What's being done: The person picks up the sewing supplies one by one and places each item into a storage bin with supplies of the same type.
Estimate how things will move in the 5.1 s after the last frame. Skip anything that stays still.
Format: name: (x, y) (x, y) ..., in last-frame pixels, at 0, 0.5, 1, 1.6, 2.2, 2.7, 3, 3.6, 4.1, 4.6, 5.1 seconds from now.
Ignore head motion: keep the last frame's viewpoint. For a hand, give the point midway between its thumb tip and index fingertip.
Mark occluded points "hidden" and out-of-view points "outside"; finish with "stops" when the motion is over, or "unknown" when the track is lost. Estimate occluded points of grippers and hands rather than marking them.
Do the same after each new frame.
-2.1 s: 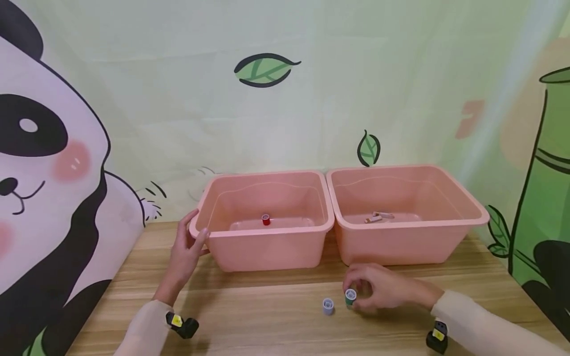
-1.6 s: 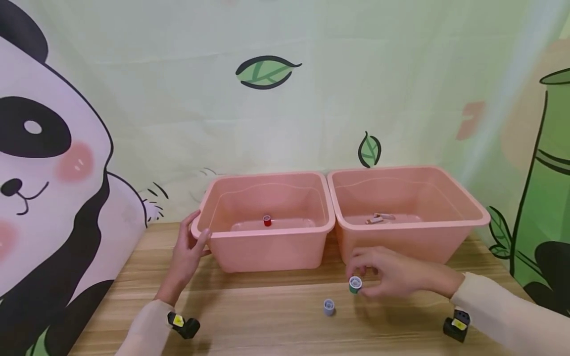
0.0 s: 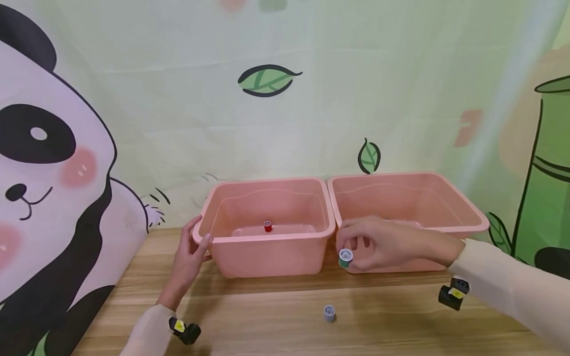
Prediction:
green thread spool: (345, 258) (338, 232) (327, 206) (313, 192) (300, 185) (288, 186) (286, 186) (279, 188) (279, 187) (292, 229) (292, 229)
right hand: (338, 255) (334, 228) (321, 209) (308, 195) (296, 190) (285, 190) (283, 189) (277, 190) (276, 191) (273, 186) (274, 186)

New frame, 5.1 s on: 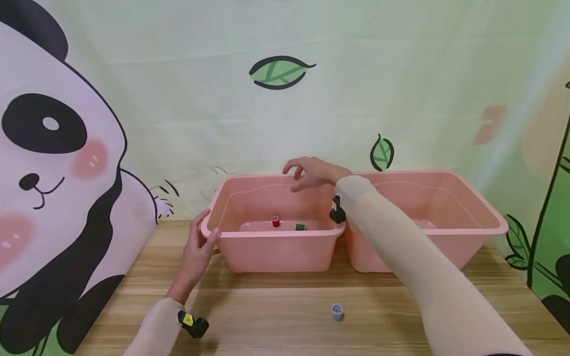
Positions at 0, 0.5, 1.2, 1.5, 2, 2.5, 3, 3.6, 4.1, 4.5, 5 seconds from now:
right hand: (283, 182) (284, 180) (291, 183) (294, 187) (303, 195) (309, 209) (320, 222) (323, 243) (324, 263) (325, 274) (326, 284)

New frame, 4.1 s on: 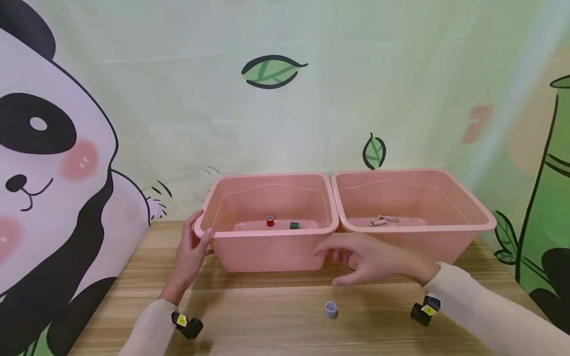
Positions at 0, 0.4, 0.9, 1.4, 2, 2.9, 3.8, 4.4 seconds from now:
light blue thread spool: (330, 310) (330, 310) (330, 310) (330, 310) (335, 311) (333, 308) (331, 297) (327, 290)
right hand: (317, 262) (319, 272) (319, 283) (323, 301) (326, 306) (324, 303) (323, 293) (320, 286)

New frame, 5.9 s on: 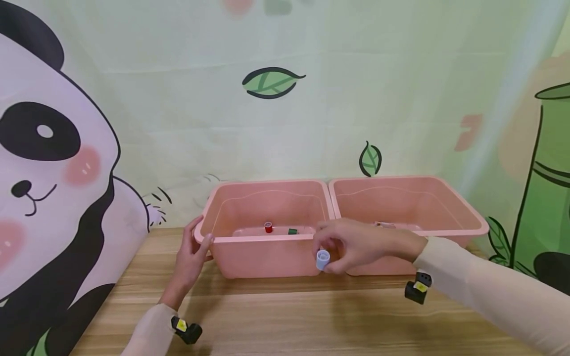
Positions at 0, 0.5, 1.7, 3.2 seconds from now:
light blue thread spool: (322, 259) (317, 240) (296, 201) (282, 190)
right hand: (315, 259) (308, 241) (291, 205) (277, 193)

